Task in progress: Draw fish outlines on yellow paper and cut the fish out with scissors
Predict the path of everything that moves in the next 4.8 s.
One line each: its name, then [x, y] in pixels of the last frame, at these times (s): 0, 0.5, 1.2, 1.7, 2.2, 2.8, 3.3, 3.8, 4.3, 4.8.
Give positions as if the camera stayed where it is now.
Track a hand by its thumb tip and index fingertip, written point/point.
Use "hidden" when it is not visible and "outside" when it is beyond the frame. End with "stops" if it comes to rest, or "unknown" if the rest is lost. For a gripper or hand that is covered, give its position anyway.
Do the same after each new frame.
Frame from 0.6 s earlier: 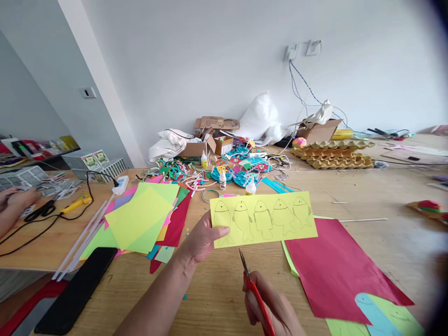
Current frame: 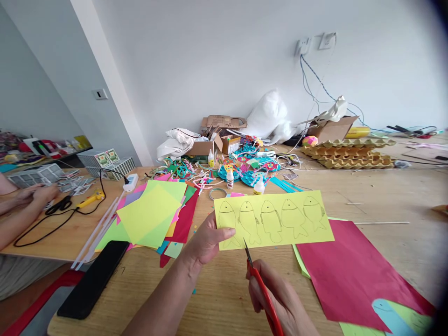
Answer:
red-handled scissors: [260, 284] [256, 280] [254, 281] [256, 282] [256, 284] [255, 285] [254, 285] [254, 287] [252, 289] [247, 289]
yellow paper strip with fish outlines: [272, 220] [272, 220] [237, 225] [242, 229] [244, 235] [245, 239] [246, 239] [242, 242] [240, 241] [236, 242]
left hand: [239, 232]/[243, 209] [238, 231]/[244, 210] [235, 224]/[239, 212] [238, 228]/[244, 215] [241, 234]/[249, 220] [241, 237]/[248, 222] [238, 235]/[245, 224] [239, 237]/[244, 225] [237, 238]/[243, 223] [236, 238]/[237, 226]
right hand: [248, 271]/[254, 294] [249, 271]/[254, 295] [245, 270]/[249, 291] [247, 275]/[253, 297] [246, 276]/[253, 298] [247, 277]/[252, 299] [246, 277]/[252, 299] [246, 278]/[249, 300] [241, 277]/[243, 299] [241, 278]/[236, 298]

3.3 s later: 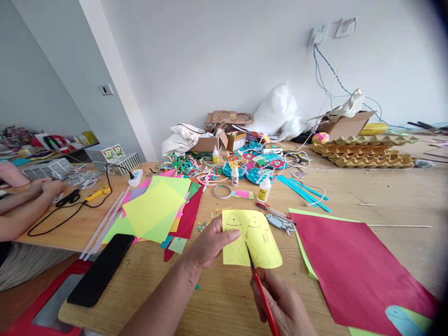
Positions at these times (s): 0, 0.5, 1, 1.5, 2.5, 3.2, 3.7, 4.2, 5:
red-handled scissors: [260, 285] [260, 287] [258, 288] [252, 289] [257, 290] [257, 294] [256, 294] [262, 299] [256, 293]
yellow paper strip with fish outlines: [252, 238] [247, 240] [245, 240] [242, 240] [244, 245] [244, 247] [247, 247] [256, 245] [243, 240]
left hand: [244, 233]/[251, 222] [245, 235]/[250, 224] [243, 236]/[249, 222] [241, 236]/[243, 224] [246, 240]/[244, 228] [247, 244]/[244, 229] [246, 242]/[245, 227] [250, 249]/[252, 228] [242, 238]/[243, 228]
right hand: [251, 276]/[257, 299] [251, 278]/[254, 299] [246, 276]/[248, 298] [246, 277]/[240, 297] [247, 279]/[247, 303] [246, 275]/[244, 303] [247, 275]/[238, 293] [249, 275]/[250, 308] unknown

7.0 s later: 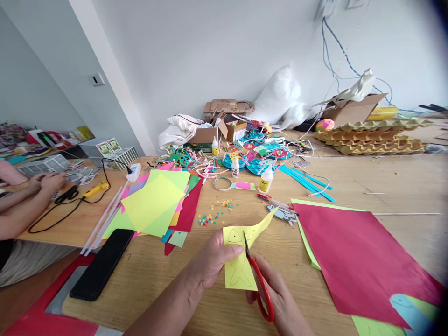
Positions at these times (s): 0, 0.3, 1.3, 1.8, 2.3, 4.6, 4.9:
red-handled scissors: [256, 275] [259, 282] [284, 272] [289, 271] [304, 279] hidden [265, 279]
yellow paper strip with fish outlines: [249, 238] [252, 244] [298, 252] [302, 251] [288, 219] [274, 213] [277, 219]
small yellow paper piece with one fish: hidden hidden [240, 277] [252, 282] stops
left hand: [249, 250]/[252, 235] [252, 258]/[256, 243] [242, 270]/[255, 253] [254, 251]/[267, 230] [272, 220]/[270, 215] [248, 225]/[252, 202] [252, 229]/[257, 206]
right hand: [246, 263]/[243, 280] [247, 268]/[244, 286] [272, 262]/[277, 281] [279, 259]/[281, 283] [293, 275]/[292, 281] unknown

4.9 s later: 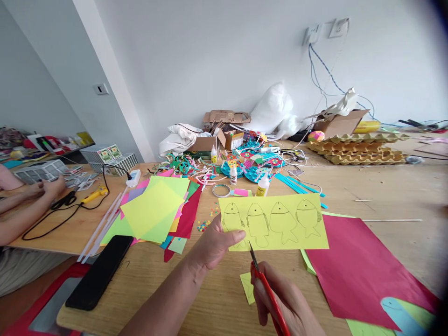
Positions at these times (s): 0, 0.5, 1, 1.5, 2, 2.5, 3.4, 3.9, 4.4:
yellow paper strip with fish outlines: [272, 222] [272, 223] [269, 223] [273, 226] [276, 230] [280, 235] [281, 237] [261, 235] [268, 240]
left hand: [250, 233]/[255, 211] [250, 234]/[254, 213] [246, 230]/[251, 211] [249, 233]/[253, 214] [252, 237]/[256, 216] [255, 240]/[260, 218] [259, 244]/[264, 222] [255, 239]/[260, 225] [255, 244]/[263, 228]
right hand: [252, 273]/[265, 299] [251, 275]/[259, 301] [251, 275]/[257, 300] [251, 274]/[257, 303] [253, 273]/[255, 300] [254, 274]/[256, 302] [258, 275]/[259, 302] stops

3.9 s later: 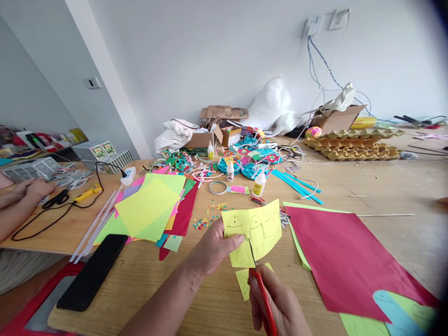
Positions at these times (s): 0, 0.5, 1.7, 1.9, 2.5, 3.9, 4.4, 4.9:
yellow paper strip with fish outlines: [256, 232] [263, 238] [256, 239] [258, 240] [265, 239] [254, 237] [255, 237] [248, 237]
left hand: [250, 237]/[256, 222] [251, 242]/[259, 225] [249, 246]/[256, 227] [250, 247]/[257, 229] [248, 251]/[258, 230] [247, 244]/[257, 229] [245, 243]/[255, 228] [246, 247]/[255, 233]
right hand: [249, 273]/[253, 300] [248, 275]/[254, 302] [256, 276]/[256, 306] [256, 277]/[255, 304] [251, 277]/[258, 308] [247, 266]/[251, 297] [245, 262]/[248, 294] [246, 266]/[249, 293]

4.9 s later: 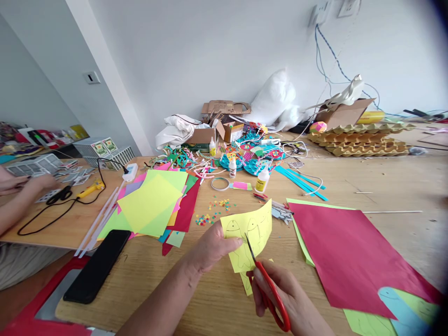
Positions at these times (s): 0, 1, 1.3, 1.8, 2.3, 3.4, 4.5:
red-handled scissors: [264, 275] [260, 276] [262, 278] [262, 278] [264, 279] [272, 273] [300, 249]
yellow paper strip with fish outlines: [252, 233] [250, 232] [251, 236] [258, 236] [265, 241] [272, 240] [278, 229]
small yellow paper piece with one fish: hidden hidden hidden hidden hidden [254, 263] [282, 277]
left hand: [250, 243]/[258, 229] [243, 236]/[246, 220] [245, 243]/[249, 223] [246, 245]/[251, 225] [252, 253]/[254, 230] [269, 259]/[275, 236] [265, 266]/[265, 238]
right hand: [250, 263]/[252, 289] [244, 266]/[251, 289] [248, 265]/[250, 291] [248, 264]/[252, 289] [251, 265]/[256, 290] [255, 261]/[263, 280] [296, 235]/[292, 256]

